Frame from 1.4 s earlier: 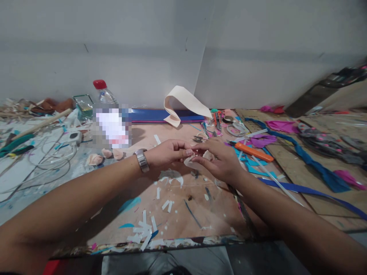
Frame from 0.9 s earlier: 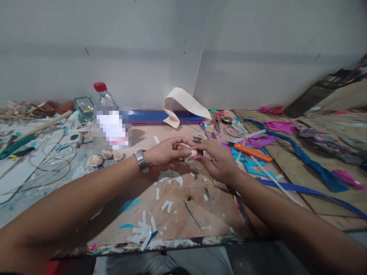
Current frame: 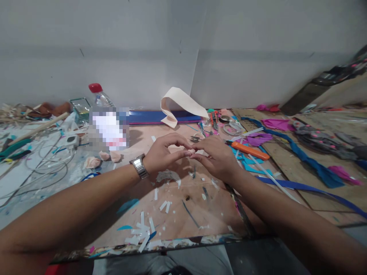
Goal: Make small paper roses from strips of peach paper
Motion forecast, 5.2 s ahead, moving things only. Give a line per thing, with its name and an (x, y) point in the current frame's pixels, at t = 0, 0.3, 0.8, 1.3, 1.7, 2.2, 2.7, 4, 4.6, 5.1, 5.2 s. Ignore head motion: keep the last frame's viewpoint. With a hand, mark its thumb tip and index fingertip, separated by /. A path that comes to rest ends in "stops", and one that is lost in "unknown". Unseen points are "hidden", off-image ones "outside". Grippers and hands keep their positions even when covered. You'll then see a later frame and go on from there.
left hand: (194, 153)/(192, 150) (193, 150)/(191, 147) (193, 150)/(190, 147) (193, 156)/(193, 150) (192, 158)/(193, 152) (191, 147)/(191, 147) (191, 147)/(193, 148) (192, 153)/(200, 140) (195, 155)/(195, 150) (192, 149)/(192, 146) (192, 150)/(191, 146)
right hand: (190, 156)/(190, 150) (189, 155)/(189, 148) (190, 154)/(189, 149) (189, 156)/(191, 149) (188, 159)/(193, 152) (191, 153)/(194, 150) (193, 152)/(195, 152) (190, 155)/(197, 152) (189, 157)/(199, 155) (192, 153)/(195, 151) (192, 153)/(194, 151)

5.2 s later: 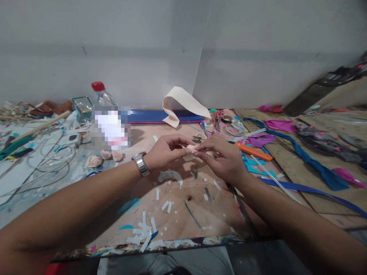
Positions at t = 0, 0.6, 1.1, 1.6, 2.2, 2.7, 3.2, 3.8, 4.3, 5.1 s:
left hand: (195, 150)/(194, 146) (196, 155)/(198, 147) (197, 152)/(194, 144) (198, 151)/(195, 149) (190, 139)/(186, 146) (191, 140)/(188, 145) (194, 141)/(189, 148) (193, 140)/(190, 148) (193, 140)/(187, 150) (187, 133)/(180, 147)
right hand: (195, 153)/(197, 152) (195, 152)/(199, 152) (195, 152)/(200, 151) (193, 155)/(192, 148) (197, 151)/(196, 145) (199, 152)/(193, 151) (199, 152)/(193, 152) (196, 155)/(191, 155) (196, 158)/(190, 158) (196, 152)/(193, 145)

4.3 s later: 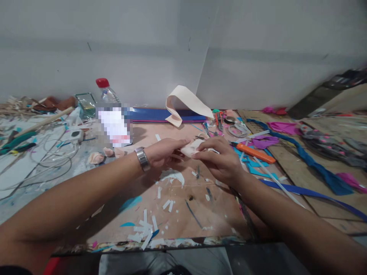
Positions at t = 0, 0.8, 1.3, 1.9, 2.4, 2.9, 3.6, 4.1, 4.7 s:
left hand: (196, 139)/(189, 150) (191, 133)/(183, 147) (201, 154)/(198, 148) (198, 147)/(201, 147) (198, 148)/(201, 147) (197, 147)/(199, 146) (199, 152)/(198, 144) (198, 147)/(195, 144) (196, 146)/(197, 144)
right hand: (199, 157)/(193, 158) (199, 152)/(196, 144) (197, 155)/(199, 151) (199, 152)/(202, 150) stops

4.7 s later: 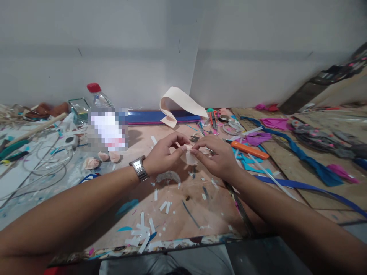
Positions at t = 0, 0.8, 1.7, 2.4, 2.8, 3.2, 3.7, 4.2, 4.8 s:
partly rolled peach paper strip: (189, 152) (191, 156) (187, 129) (191, 135) (195, 139) (195, 140) (190, 150) (190, 156) (189, 158)
left hand: (189, 146)/(190, 144) (191, 153)/(197, 143) (180, 135)/(181, 133) (182, 136)/(179, 132) (184, 141)/(183, 135) (184, 143)/(184, 139) (184, 146)/(182, 142) (186, 150)/(189, 147) (184, 152)/(188, 146)
right hand: (191, 150)/(194, 151) (189, 153)/(193, 151) (200, 144)/(209, 144) (195, 149)/(200, 152) (190, 147)/(193, 146) (193, 144)/(195, 139) (192, 151)/(190, 138) (190, 149)/(189, 150) (188, 153)/(188, 152)

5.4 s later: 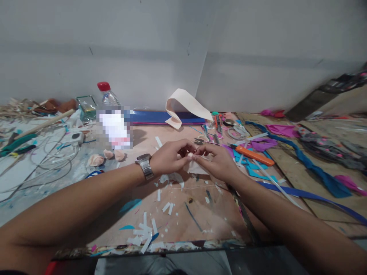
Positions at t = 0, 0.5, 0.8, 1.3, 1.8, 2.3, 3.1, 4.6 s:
partly rolled peach paper strip: (194, 163) (195, 160) (196, 143) (198, 147) (198, 142) (194, 154) (193, 157) (194, 162)
left hand: (194, 158)/(197, 152) (193, 155)/(194, 149) (188, 149)/(187, 142) (190, 155)/(186, 142) (191, 148)/(188, 138) (195, 155)/(196, 146) (195, 155)/(196, 150) (194, 161)/(197, 157)
right hand: (192, 155)/(196, 157) (195, 150)/(199, 149) (207, 143)/(207, 144) (197, 152)/(194, 150) (206, 143)/(209, 146) (194, 154)/(196, 152) (196, 152)/(196, 152) (193, 156)/(196, 157)

